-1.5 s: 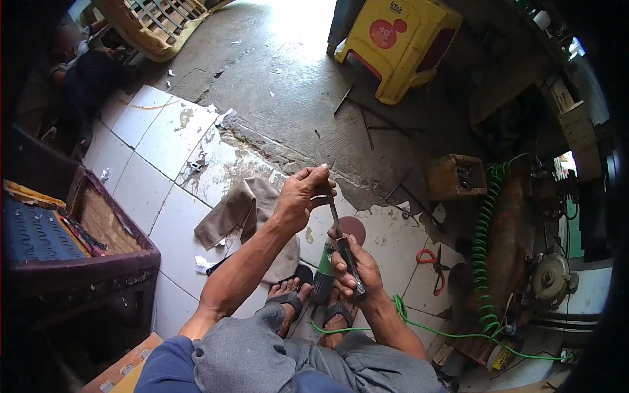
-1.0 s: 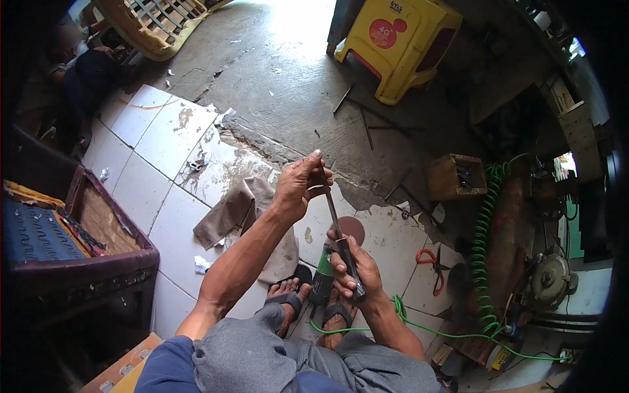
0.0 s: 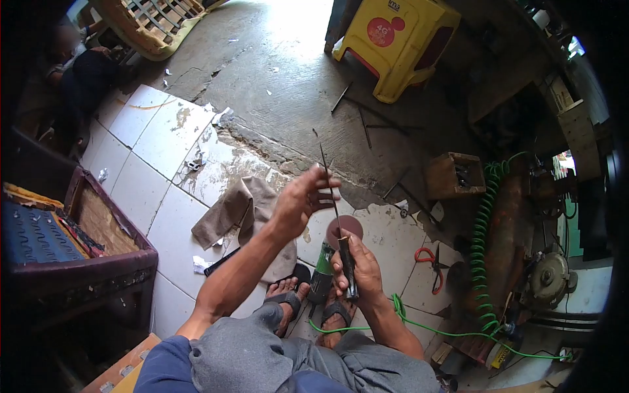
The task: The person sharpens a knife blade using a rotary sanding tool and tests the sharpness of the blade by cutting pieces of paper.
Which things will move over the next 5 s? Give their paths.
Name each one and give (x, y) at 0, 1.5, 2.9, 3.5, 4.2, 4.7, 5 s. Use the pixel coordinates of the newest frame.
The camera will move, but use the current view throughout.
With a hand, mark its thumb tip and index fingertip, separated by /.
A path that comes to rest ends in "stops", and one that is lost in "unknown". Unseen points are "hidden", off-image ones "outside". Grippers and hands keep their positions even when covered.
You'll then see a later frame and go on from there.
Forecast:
knife with dark handle: (339, 229) (337, 233) (264, 236) (281, 245) (253, 221) (270, 249) (280, 249)
grey-brown cloth: (244, 216) (244, 216) (263, 220) (222, 202) (282, 233) (260, 232) (226, 218)
left hand: (314, 164)/(330, 173) (284, 143)/(289, 148) (259, 218)/(262, 209) (200, 178)/(203, 170) (277, 234)/(280, 227) (244, 212)/(246, 204) (188, 187)/(190, 184)
right hand: (354, 235)/(333, 231) (353, 254)/(345, 241) (293, 255)/(294, 242) (314, 268)/(316, 261) (296, 261)/(294, 241) (293, 266)/(294, 252) (309, 279)/(310, 265)

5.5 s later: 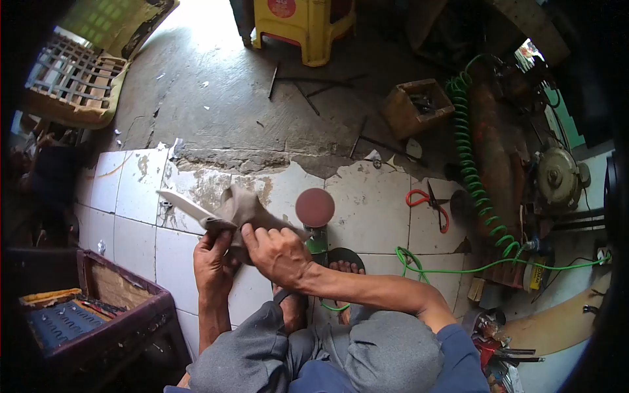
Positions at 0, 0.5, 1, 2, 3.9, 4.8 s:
knife with dark handle: (207, 219) (234, 250) (394, 191) (403, 162) hidden hidden
grey-brown cloth: (244, 211) (213, 225) (222, 212) (222, 212) hidden hidden
green rotary sander with red disc: (316, 234) (316, 234) (319, 236) (323, 193) hidden hidden
left hand: (224, 230)/(225, 225) (174, 214)/(179, 210) (313, 285)/(329, 268) (315, 243)/(328, 234) unknown
right hand: (255, 243)/(251, 224) (264, 259)/(259, 241) (381, 194)/(387, 193) (396, 198)/(400, 193) unknown

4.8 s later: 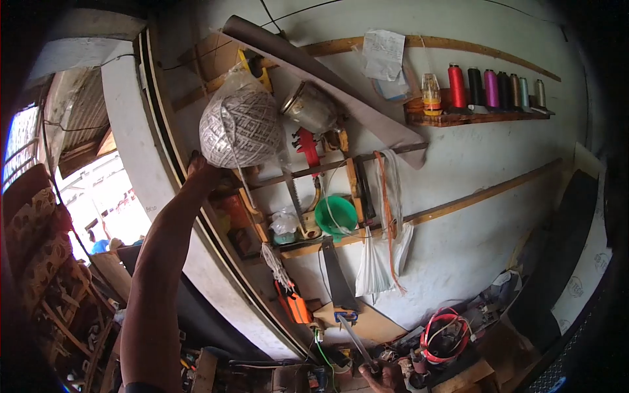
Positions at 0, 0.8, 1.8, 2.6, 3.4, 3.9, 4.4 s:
knife with dark handle: (365, 354) (354, 344) (242, 320) (292, 317) (427, 300) (437, 313) (443, 314)
pale yellow paper sheet: hidden (174, 117) (218, 366) (260, 369) (376, 325) (386, 344) (395, 340)
pale yellow paper sheet: hidden (164, 123) (227, 359) (257, 353) (185, 232) (190, 137) (192, 137)
left hand: (224, 166)/(225, 150) (150, 108)/(160, 94) (193, 386)/(189, 381) (218, 375)/(220, 376) (151, 242)/(148, 230) (198, 87)/(197, 91) (198, 94)/(202, 86)
right hand: (359, 369)/(363, 368) (344, 360)/(349, 358) (243, 340)/(248, 336) (281, 339)/(287, 341) (405, 314)/(408, 317) (414, 335)/(429, 328) (424, 330)/(435, 329)

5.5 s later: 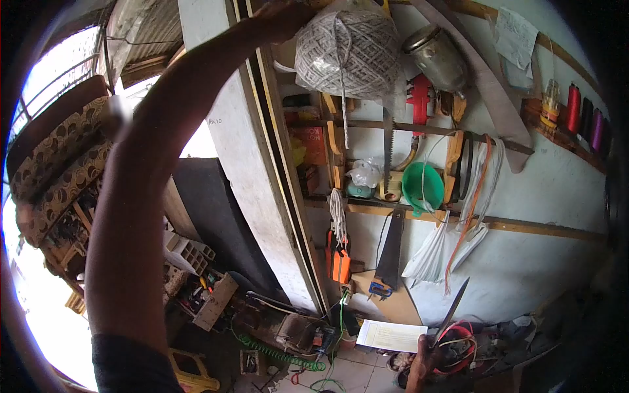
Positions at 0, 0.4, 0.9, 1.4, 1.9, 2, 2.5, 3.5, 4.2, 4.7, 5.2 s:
knife with dark handle: (444, 324) (447, 329) (385, 315) (236, 332) outside outside outside outside outside outside outside
pale yellow paper sheet: (391, 336) (395, 342) (338, 342) (230, 376) outside outside outside outside outside outside outside
pale yellow paper sheet: (284, 61) (297, 102) (297, 102) hidden hidden hidden hidden hidden hidden hidden hidden
left hand: (311, 32)/(316, 18) (301, 61)/(303, 51) (281, 272)/(278, 249) (219, 371)/(218, 370) outside outside unknown
right hand: (423, 334)/(423, 337) (422, 341)/(422, 348) (368, 333)/(372, 332) (241, 348)/(246, 347) outside outside outside outside outside outside outside

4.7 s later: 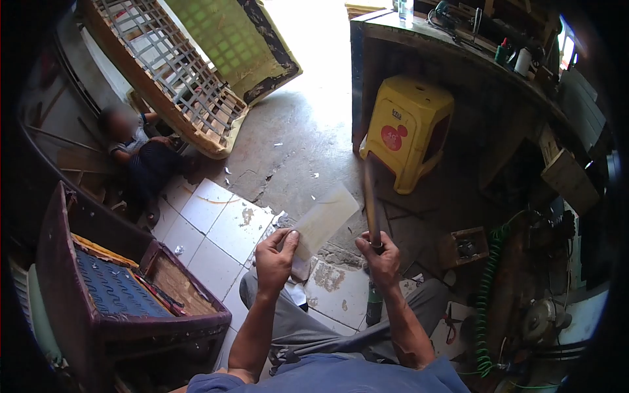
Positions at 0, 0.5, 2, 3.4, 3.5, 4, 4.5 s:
knife with dark handle: (372, 218) (354, 220) (371, 259) (422, 279) (417, 286) (344, 252) (351, 248)
pale yellow paper sheet: (322, 221) (334, 234) (367, 240) (328, 249) (335, 251) (344, 242) (319, 242)
left hand: (296, 231)/(298, 230) (333, 263)/(318, 235) (347, 250)/(343, 250) (321, 247)/(318, 240) (327, 248)/(324, 241) (328, 252)/(326, 246) (310, 244)/(308, 236)
right hand: (358, 240)/(366, 231) (338, 234)/(339, 237) (386, 278)/(393, 260) (419, 282)/(423, 273) (411, 281)/(416, 269) (364, 275)/(370, 257) (369, 271)/(376, 252)

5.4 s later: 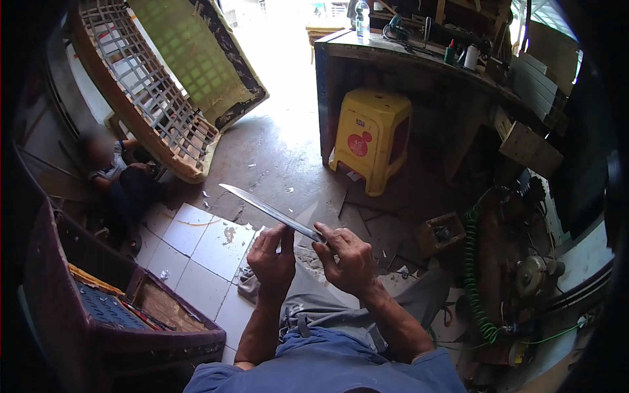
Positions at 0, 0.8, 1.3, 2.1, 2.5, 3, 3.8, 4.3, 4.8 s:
knife with dark handle: (293, 224) (289, 227) (333, 224) (363, 228) (319, 258) (324, 269) (333, 284) stops
pale yellow paper sheet: (304, 216) (304, 220) (286, 228) (262, 238) (262, 260) stops
left hand: (288, 227)/(286, 224) (287, 228)/(286, 224) (277, 223)/(272, 218) (251, 227)/(247, 224) (292, 246)/(300, 247) (311, 248)/(315, 251) (311, 251)/(319, 251) stops
right hand: (320, 244)/(320, 221) (315, 245)/(317, 224) (349, 244)/(353, 227) (374, 243)/(372, 239) (331, 256)/(313, 267) (336, 272)/(320, 285) (344, 280)/(322, 291) stops

